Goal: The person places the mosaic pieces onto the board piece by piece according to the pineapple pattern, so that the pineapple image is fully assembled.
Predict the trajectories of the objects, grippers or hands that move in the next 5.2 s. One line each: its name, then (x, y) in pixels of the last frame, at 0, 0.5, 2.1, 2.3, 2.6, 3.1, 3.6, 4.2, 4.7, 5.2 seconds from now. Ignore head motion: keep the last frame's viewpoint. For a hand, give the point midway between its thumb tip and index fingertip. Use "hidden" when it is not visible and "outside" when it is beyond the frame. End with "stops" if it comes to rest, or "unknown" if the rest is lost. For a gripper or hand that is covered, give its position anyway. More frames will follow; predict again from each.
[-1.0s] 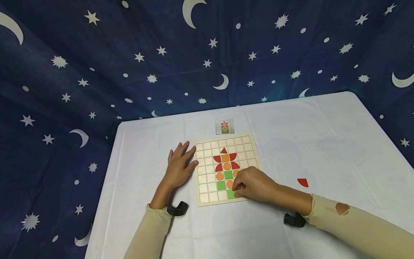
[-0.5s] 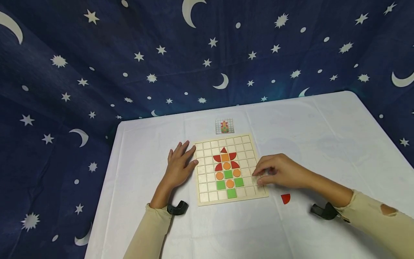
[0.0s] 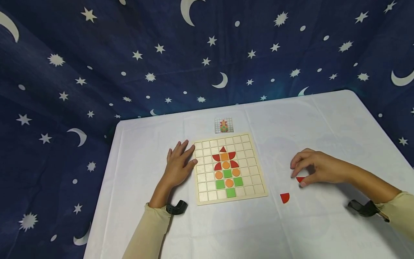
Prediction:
red quarter-circle mosaic piece: (301, 181) (300, 178) (239, 192) stops
red quarter-circle mosaic piece: (285, 197) (285, 197) (285, 197) (285, 197) (285, 197) (285, 197) (285, 197) (282, 193) (267, 171) (235, 178)
right hand: (298, 184) (300, 183) (242, 193) (242, 193) (243, 193) (245, 191) (280, 196) (282, 197) (269, 175) (235, 180)

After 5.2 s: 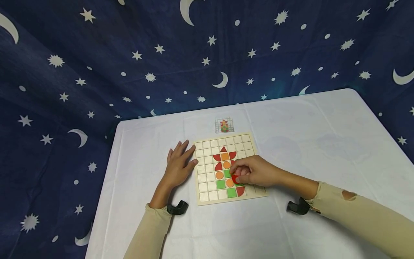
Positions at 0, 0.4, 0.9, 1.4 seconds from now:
red quarter-circle mosaic piece: (235, 178) (222, 187) (222, 194) hidden
right hand: (236, 180) (224, 187) (222, 193) unknown

